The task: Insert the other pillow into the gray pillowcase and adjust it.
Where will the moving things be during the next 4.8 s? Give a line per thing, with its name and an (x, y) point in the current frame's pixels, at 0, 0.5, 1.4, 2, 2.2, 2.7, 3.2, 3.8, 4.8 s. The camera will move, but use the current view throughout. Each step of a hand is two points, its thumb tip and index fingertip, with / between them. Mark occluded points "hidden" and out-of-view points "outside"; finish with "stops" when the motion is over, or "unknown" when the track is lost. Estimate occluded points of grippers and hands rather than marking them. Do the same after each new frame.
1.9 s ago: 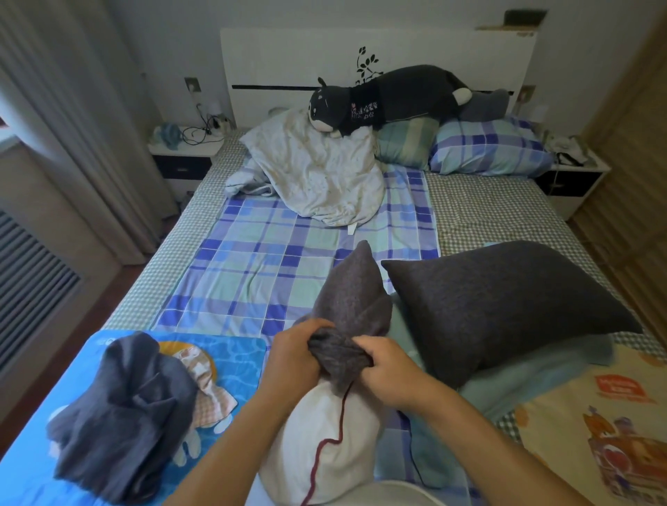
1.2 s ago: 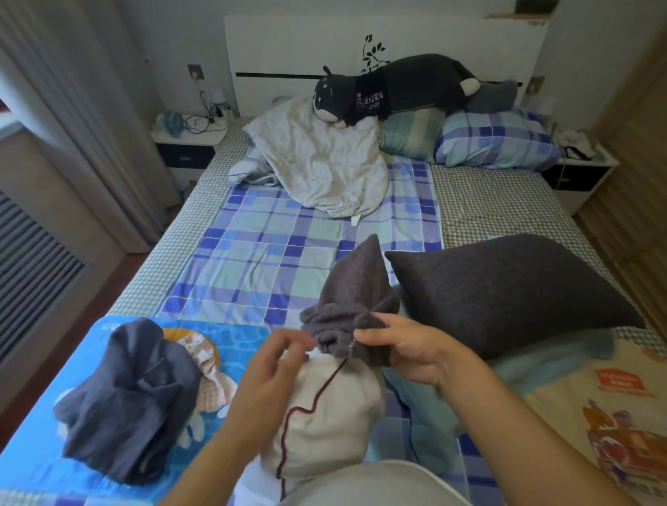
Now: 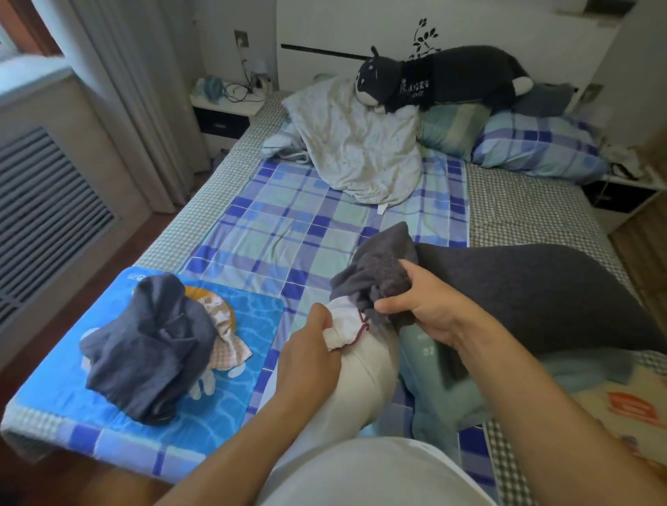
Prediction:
gray zippered pillowcase: (375, 271) (375, 283) (380, 279) (375, 306) (382, 309) (388, 321) (392, 322) (384, 313) (336, 183)
white pillow with red piping: (349, 381) (343, 381) (335, 387) (362, 405) (366, 410) (327, 372) (321, 366) (314, 369) (248, 227)
left hand: (334, 333)/(328, 330) (320, 333)/(320, 326) (342, 331)/(342, 320) (345, 344)/(360, 342) (348, 358)/(369, 352) (371, 376)/(387, 377) (387, 389)/(402, 378) (382, 373)/(384, 374) (224, 103)/(202, 137)
right hand: (372, 311)/(371, 273) (372, 315)/(367, 293) (366, 338)/(346, 286) (388, 335)/(392, 351) (377, 349)/(386, 370) (378, 358)/(396, 379) (386, 381)/(390, 386) (381, 328)/(388, 338) (416, 94)/(422, 97)

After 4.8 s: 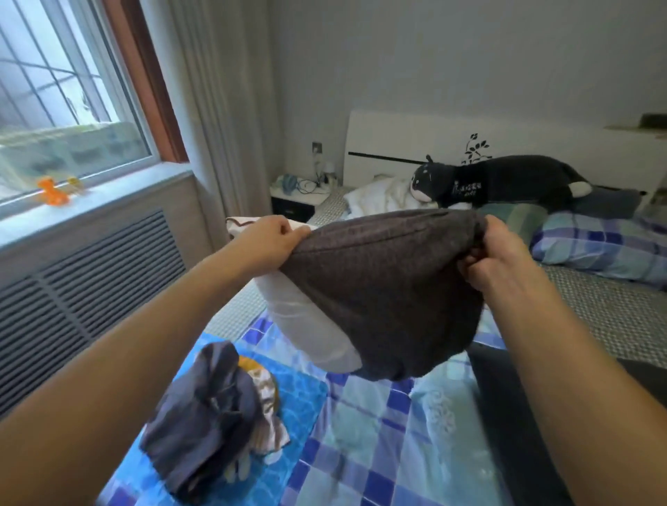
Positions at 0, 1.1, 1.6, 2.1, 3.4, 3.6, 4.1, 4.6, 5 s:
gray zippered pillowcase: (391, 287) outside outside (393, 482) outside outside (455, 484) (288, 483) outside
white pillow with red piping: (313, 318) (415, 430) (439, 500) outside outside outside outside (333, 476) (350, 480)
left hand: (309, 223)/(289, 245) (390, 503)/(373, 504) (375, 497)/(385, 498) (353, 446)/(361, 434) outside outside (365, 438)/(369, 437) outside/(428, 480) outside
right hand: (464, 219)/(469, 223) (495, 405)/(472, 385) outside outside outside outside outside outside/(428, 497) outside

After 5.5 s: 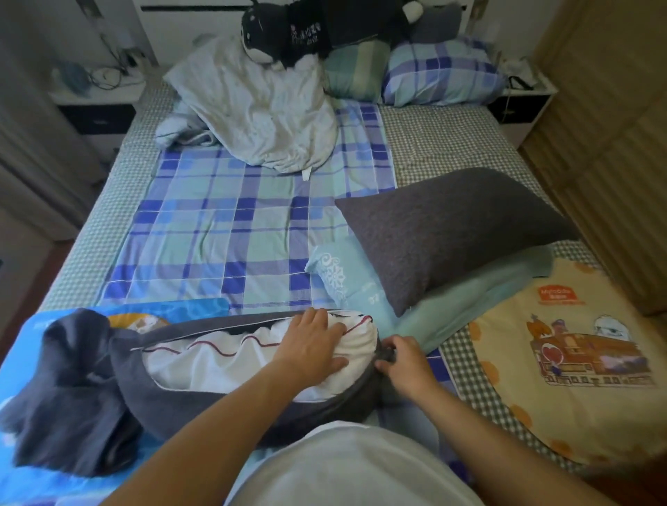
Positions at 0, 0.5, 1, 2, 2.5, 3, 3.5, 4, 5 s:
gray zippered pillowcase: (224, 409) (292, 395) (298, 400) (233, 396) (296, 422) (212, 396) (222, 368) (305, 396) (267, 381)
white pillow with red piping: (250, 363) (246, 353) (244, 351) (278, 350) (286, 364) (263, 380) (269, 402) (268, 365) (283, 346)
left hand: (348, 356)/(342, 321) (288, 374)/(302, 372) (323, 361)/(346, 343) (385, 383)/(380, 373) (267, 413)/(265, 414) (271, 434)/(281, 428) (283, 404)/(282, 405) (309, 372)/(306, 376) (345, 361)/(347, 357)
right hand: (375, 363)/(378, 348) (425, 329)/(422, 329) (391, 325)/(386, 321) (388, 357)/(382, 351) (373, 348)/(362, 355) (300, 362)/(315, 365) (287, 368)/(279, 373) (334, 356)/(316, 341) (397, 372)/(389, 373)

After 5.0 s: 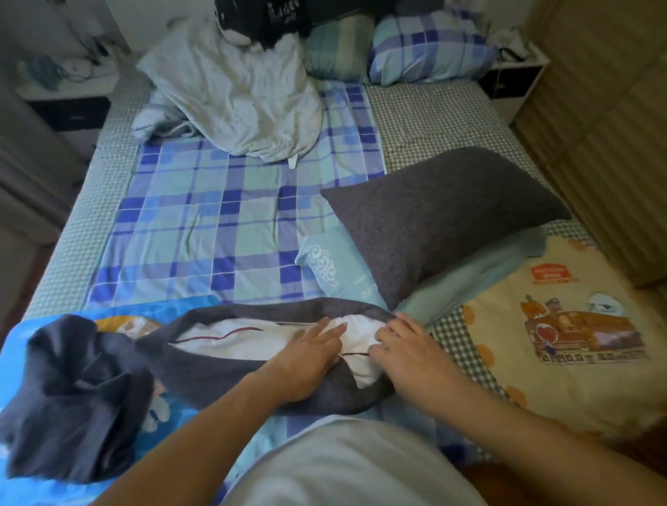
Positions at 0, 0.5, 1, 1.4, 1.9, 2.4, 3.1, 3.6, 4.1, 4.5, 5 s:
gray zippered pillowcase: (255, 381) (257, 394) (278, 323) (285, 341) (267, 356) (270, 343) (303, 392) (291, 407) (285, 390) (290, 396) (292, 388)
white pillow with red piping: (271, 344) (287, 355) (272, 367) (274, 388) (269, 388) (269, 382) (275, 354) (268, 373) (285, 349) (294, 352) (301, 371)
left hand: (336, 355)/(338, 351) (361, 379)/(362, 378) (362, 387)/(366, 371) (347, 401)/(347, 398) (329, 394)/(322, 392) (321, 388)/(316, 388) (293, 388)/(283, 374) (212, 381)/(214, 382) (192, 350)/(189, 362) (269, 372)/(269, 366) (321, 383)/(323, 369)
right hand: (388, 365)/(380, 365) (417, 374)/(412, 336) (415, 347)/(405, 345) (395, 371)/(386, 341) (359, 336)/(349, 315) (363, 313)/(355, 309) (337, 359)/(308, 330) (330, 376)/(329, 373) (374, 355)/(374, 327) (376, 350)/(376, 345) (357, 375)/(359, 350)

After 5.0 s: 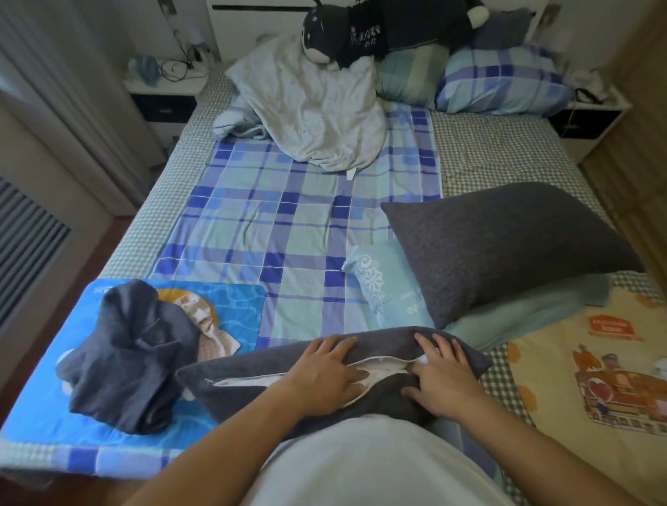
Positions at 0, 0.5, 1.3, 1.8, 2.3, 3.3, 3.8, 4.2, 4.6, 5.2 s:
gray zippered pillowcase: (333, 386) (350, 390) (358, 392) (338, 434) (337, 434) (333, 449) (315, 445) (314, 455) (318, 454) (318, 462)
white pillow with red piping: (344, 371) (349, 350) (365, 359) (362, 378) (371, 391) (323, 404) (340, 393) (344, 406) (341, 407) (323, 419)
left hand: (366, 385)/(366, 374) (354, 368)/(351, 367) (325, 347)/(324, 359) (333, 387)/(322, 395) (334, 407)/(321, 408) (243, 450)/(242, 429) (195, 420)/(195, 420) (203, 426)/(206, 422) (198, 444)/(207, 432) (158, 456)/(161, 448)
right hand: (398, 386)/(401, 364) (413, 398)/(421, 393) (470, 368)/(474, 373) (446, 394)/(414, 370) (462, 405)/(443, 381) (336, 408)/(335, 406) (271, 420)/(272, 405) (280, 416)/(275, 402) (259, 422)/(268, 419) (189, 457)/(198, 428)

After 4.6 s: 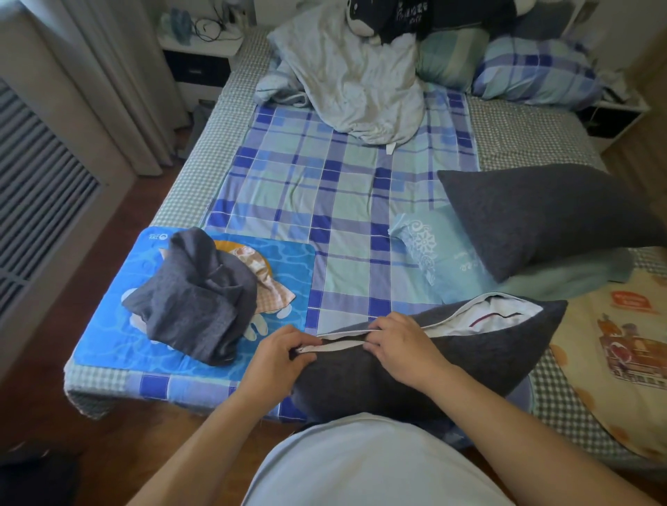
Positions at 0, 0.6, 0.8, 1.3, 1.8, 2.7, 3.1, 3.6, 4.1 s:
gray zippered pillowcase: (422, 365) (429, 367) (429, 367) (425, 369) (429, 364) (427, 368) (435, 376) (432, 382) (434, 385)
white pillow with red piping: (443, 328) (433, 334) (432, 334) (444, 333) (464, 327) (460, 329) (476, 340) (471, 357) (470, 351)
left hand: (314, 353)/(322, 343) (280, 360)/(282, 355) (283, 358)/(285, 352) (278, 357)/(284, 351) (285, 362)/(287, 358) (289, 365)/(290, 358) (354, 372)/(353, 364) (353, 377)/(358, 379) (352, 362)/(350, 364)
right hand: (362, 340)/(364, 341) (314, 360)/(311, 341) (287, 341)/(292, 341) (327, 341)/(329, 327) (371, 349)/(369, 355) (366, 337)/(372, 342) (364, 351)/(368, 356) (346, 356)/(350, 338) (357, 368)/(360, 363)

